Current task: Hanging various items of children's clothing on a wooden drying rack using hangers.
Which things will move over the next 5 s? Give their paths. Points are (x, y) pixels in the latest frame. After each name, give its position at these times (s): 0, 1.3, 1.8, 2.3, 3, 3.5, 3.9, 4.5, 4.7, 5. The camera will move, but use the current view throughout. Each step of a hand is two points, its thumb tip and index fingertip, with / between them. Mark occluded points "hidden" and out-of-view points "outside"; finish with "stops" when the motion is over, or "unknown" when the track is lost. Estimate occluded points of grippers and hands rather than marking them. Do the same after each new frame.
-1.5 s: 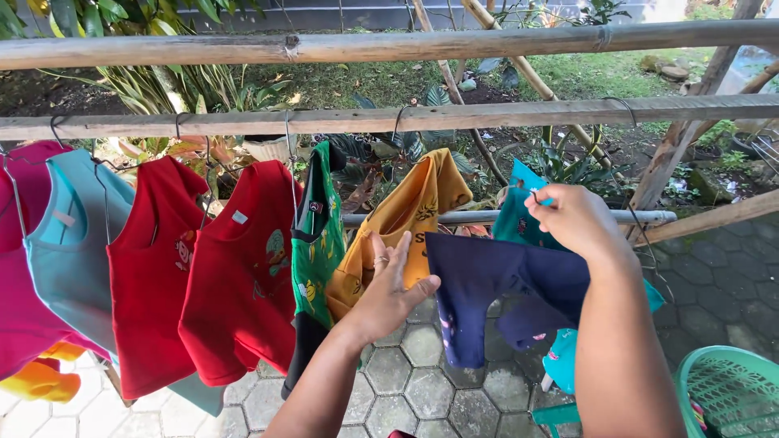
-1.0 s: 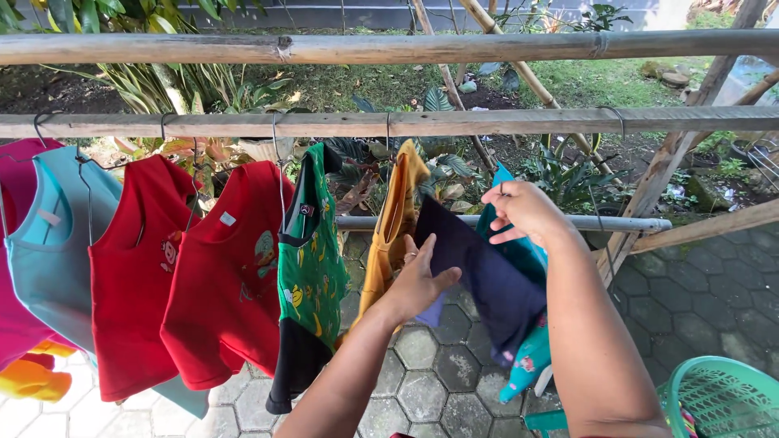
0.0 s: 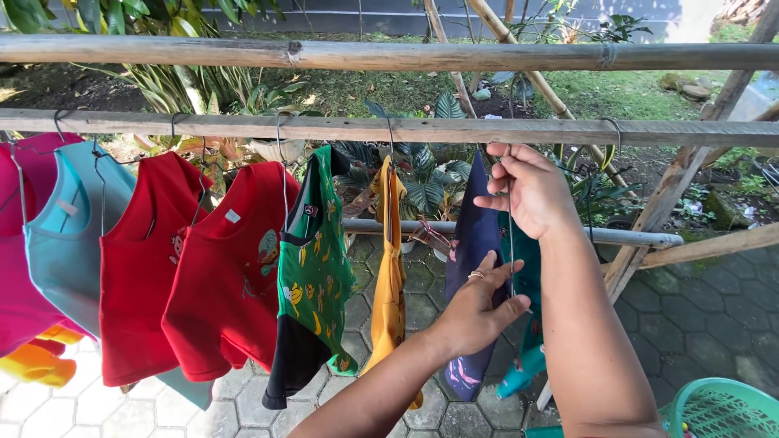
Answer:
green banana-print shirt on hanger: (314, 270) (345, 255) (353, 268) (360, 301) (335, 318) (329, 358) (321, 378) (315, 397) (300, 415) outside
mustard printed shirt on hanger: (388, 268) (388, 268) (388, 268) (388, 268) (388, 268) (388, 268) (388, 268) (386, 297) (362, 285) (328, 276)
left hand: (526, 305)/(518, 264) (363, 278)/(316, 232) (372, 302)/(350, 258) (339, 279)/(338, 242) (336, 284)/(320, 234) (314, 299)/(308, 287) (313, 309)/(304, 259) (277, 317)/(280, 270) (274, 339)/(279, 288) (302, 376)/(313, 322)
right hand: (506, 156)/(491, 150) (339, 249)/(353, 193) (339, 216)/(336, 198) (340, 202)/(335, 184) (317, 223)/(306, 200) (323, 247)/(325, 234) (331, 259)/(323, 221) (389, 238)/(399, 182) (356, 227)/(354, 179) (332, 224)/(330, 175)

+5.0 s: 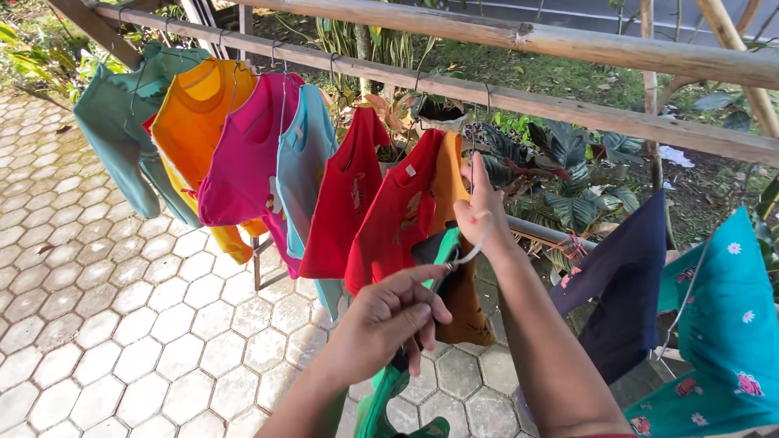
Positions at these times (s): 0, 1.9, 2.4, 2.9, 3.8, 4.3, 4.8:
navy pants on wire hanger: (621, 290) (517, 245) (595, 256) (595, 256) (595, 256) (554, 247) (525, 230)
green banana-print shirt on hanger: (396, 377) hidden (631, 392) (647, 397) (598, 396) (523, 423) outside
mustard printed shirt on hanger: (455, 243) (424, 231) stops
teal floral pants on hanger: (724, 335) (724, 335) (724, 335) (659, 293) (650, 295) stops
right hand: (469, 200)/(485, 154) (553, 265)/(562, 203) outside (702, 286)/(740, 230) (641, 424)/(631, 410) (628, 420)/(613, 414) outside

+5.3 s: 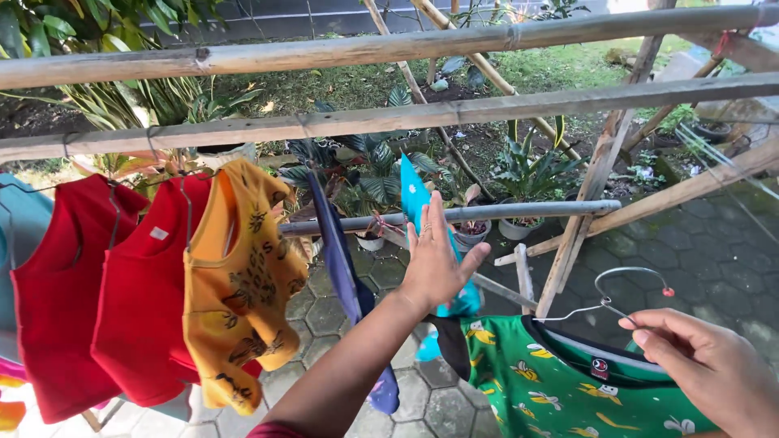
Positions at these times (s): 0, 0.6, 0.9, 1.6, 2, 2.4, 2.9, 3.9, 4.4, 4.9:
navy pants on wire hanger: (347, 286) (347, 286) (347, 286) (347, 286) (347, 286) (347, 286) (347, 286) (343, 274) (328, 285) (293, 246)
green banana-print shirt on hanger: (572, 389) (535, 296) (543, 276) (470, 254) (468, 245) (468, 233) (476, 242) (464, 230) stops
teal floral pants on hanger: (428, 237) (418, 205) (403, 224) (408, 238) (411, 259) (401, 234) (402, 241) (394, 249) stops
left hand: (484, 251)/(435, 196) (419, 229)/(422, 199) (412, 235)/(415, 201) (411, 229)/(415, 205) (413, 229)/(417, 205) (413, 229)/(416, 207) (412, 232)/(417, 208) (337, 231)/(328, 202) (322, 236)/(323, 206) (361, 244)/(331, 203)
right hand: (643, 337)/(633, 322) (562, 228)/(551, 223) (566, 214)/(558, 213) (494, 166)/(484, 147) (481, 148)/(471, 129) (482, 131)/(475, 123) (490, 149)/(477, 132) (404, 258)/(405, 207) (408, 261)/(396, 201) (415, 276)/(412, 219)

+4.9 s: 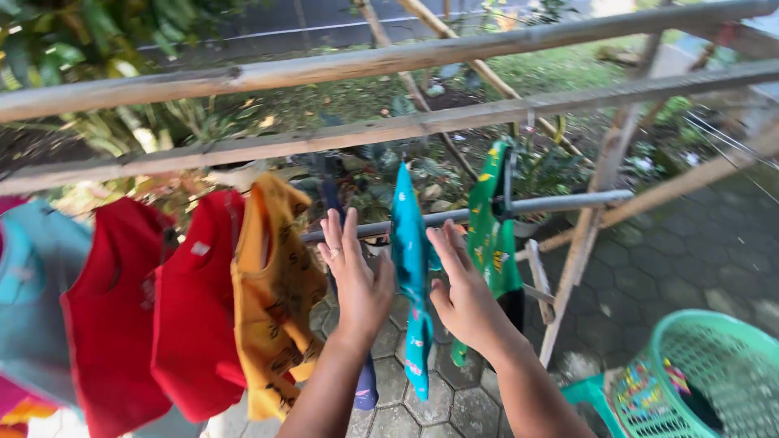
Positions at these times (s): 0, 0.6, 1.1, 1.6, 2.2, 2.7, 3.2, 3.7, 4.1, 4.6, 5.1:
multicolored striped garment: (651, 383) (651, 383) (598, 349) (641, 344) (722, 336) (760, 291) (691, 294) (709, 253) (678, 239) (705, 256) (714, 265)
left hand: (385, 254)/(354, 215) (632, 311)/(654, 281) (609, 365)/(603, 333) (628, 398)/(629, 371) (665, 380)/(632, 329) (677, 338)/(678, 316) (611, 303)/(616, 291) (581, 233)/(601, 230) (548, 220)/(564, 211) (618, 237)/(572, 210) (573, 229)/(585, 234)
right hand: (443, 282)/(438, 226) (606, 273)/(603, 246) (581, 352)/(577, 350) unknown

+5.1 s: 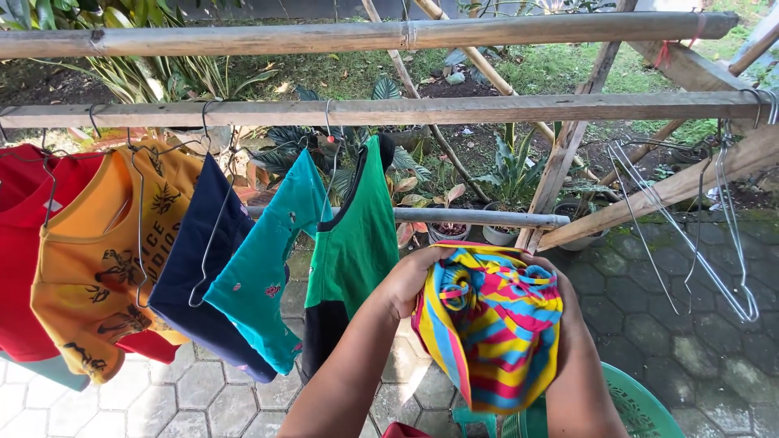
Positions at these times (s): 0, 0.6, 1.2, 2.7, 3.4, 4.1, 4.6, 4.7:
multicolored striped garment: (489, 319) (441, 293) (446, 293) (460, 302) (495, 316) (465, 318) (459, 305) (457, 305)
left hand: (449, 249)/(467, 256) (432, 240)/(465, 243) (416, 251)/(449, 230) (436, 245)/(462, 248) (461, 292)/(450, 258) (451, 257)/(449, 262) (441, 245)/(442, 246) (441, 246)/(442, 248)
right hand: (529, 256)/(513, 259) (487, 279)/(473, 267) (481, 290)/(466, 281) (483, 288)/(484, 276) (565, 245)/(543, 237) (526, 252)/(520, 244) (472, 287)/(472, 269) (472, 287)/(473, 266)

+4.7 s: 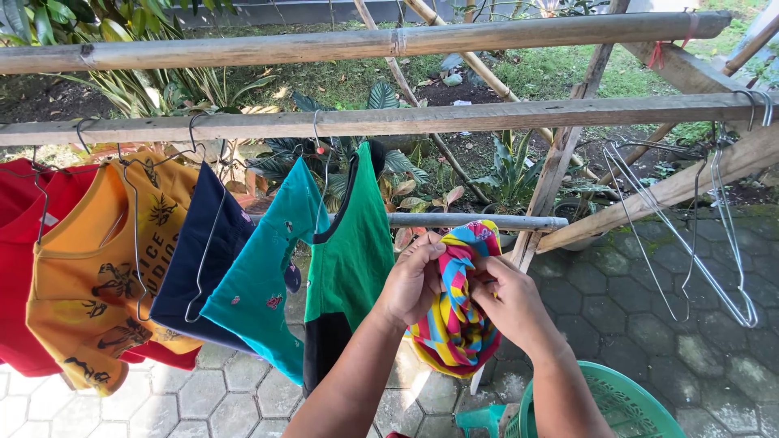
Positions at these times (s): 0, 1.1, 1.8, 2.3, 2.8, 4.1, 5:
multicolored striped garment: (455, 304) (484, 304) (430, 306) (455, 309) (455, 275) (487, 308) (433, 313)
left hand: (438, 246)/(439, 248) (450, 241)/(465, 236) (433, 229)/(451, 224) (428, 225)/(447, 218) (412, 215)/(428, 209) (470, 278)/(464, 259) (445, 228)/(457, 233)
right hand: (470, 286)/(471, 265) (505, 228)/(502, 215) (451, 301)/(447, 290) (469, 271)/(453, 261) (564, 235)/(570, 224) (542, 227)/(527, 219) (465, 290)/(454, 271)

